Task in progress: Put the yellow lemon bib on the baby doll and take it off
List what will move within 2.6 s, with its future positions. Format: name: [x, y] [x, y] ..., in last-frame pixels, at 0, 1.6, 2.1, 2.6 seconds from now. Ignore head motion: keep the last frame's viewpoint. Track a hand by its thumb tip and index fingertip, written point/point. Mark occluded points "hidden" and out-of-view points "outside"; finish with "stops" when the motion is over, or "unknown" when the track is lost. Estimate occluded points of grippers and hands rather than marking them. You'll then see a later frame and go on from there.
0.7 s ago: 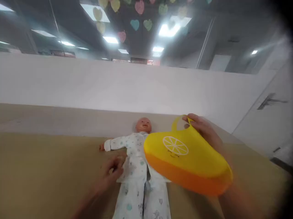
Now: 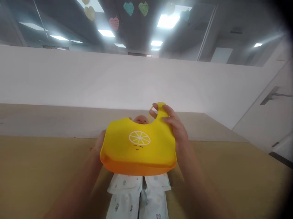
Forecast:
right hand: [163, 120]/[164, 108] [150, 127]/[150, 121] [151, 125]/[150, 123] [147, 125]/[147, 127]

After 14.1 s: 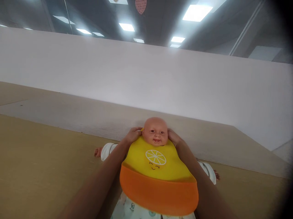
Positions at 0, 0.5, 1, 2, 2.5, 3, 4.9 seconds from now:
yellow lemon bib with orange pocket: [157, 172] [156, 171] [155, 167] [153, 161] stops
left hand: [144, 134]/[147, 131] [145, 132]/[147, 131] [143, 132]/[144, 131] [143, 129]/[141, 128] [141, 129]/[138, 131] unknown

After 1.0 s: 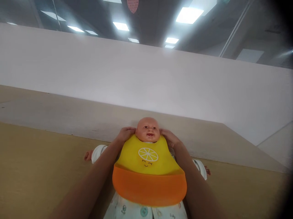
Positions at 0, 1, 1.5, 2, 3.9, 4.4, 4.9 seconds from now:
yellow lemon bib with orange pocket: [149, 167] [147, 161] [146, 160] [146, 160] [147, 160] [147, 159] [146, 157]
left hand: [137, 132]/[138, 132] [136, 129]/[135, 129] [134, 129]/[132, 131] unknown

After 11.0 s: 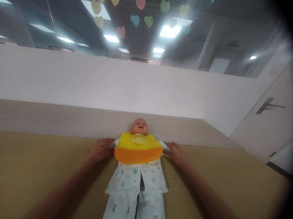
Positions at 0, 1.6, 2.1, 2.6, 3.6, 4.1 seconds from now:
right hand: [164, 149]/[162, 145] [162, 155]/[155, 148] [177, 164]/[175, 161] [166, 190]/[166, 187] [169, 182]/[171, 190] [168, 187]/[174, 194]

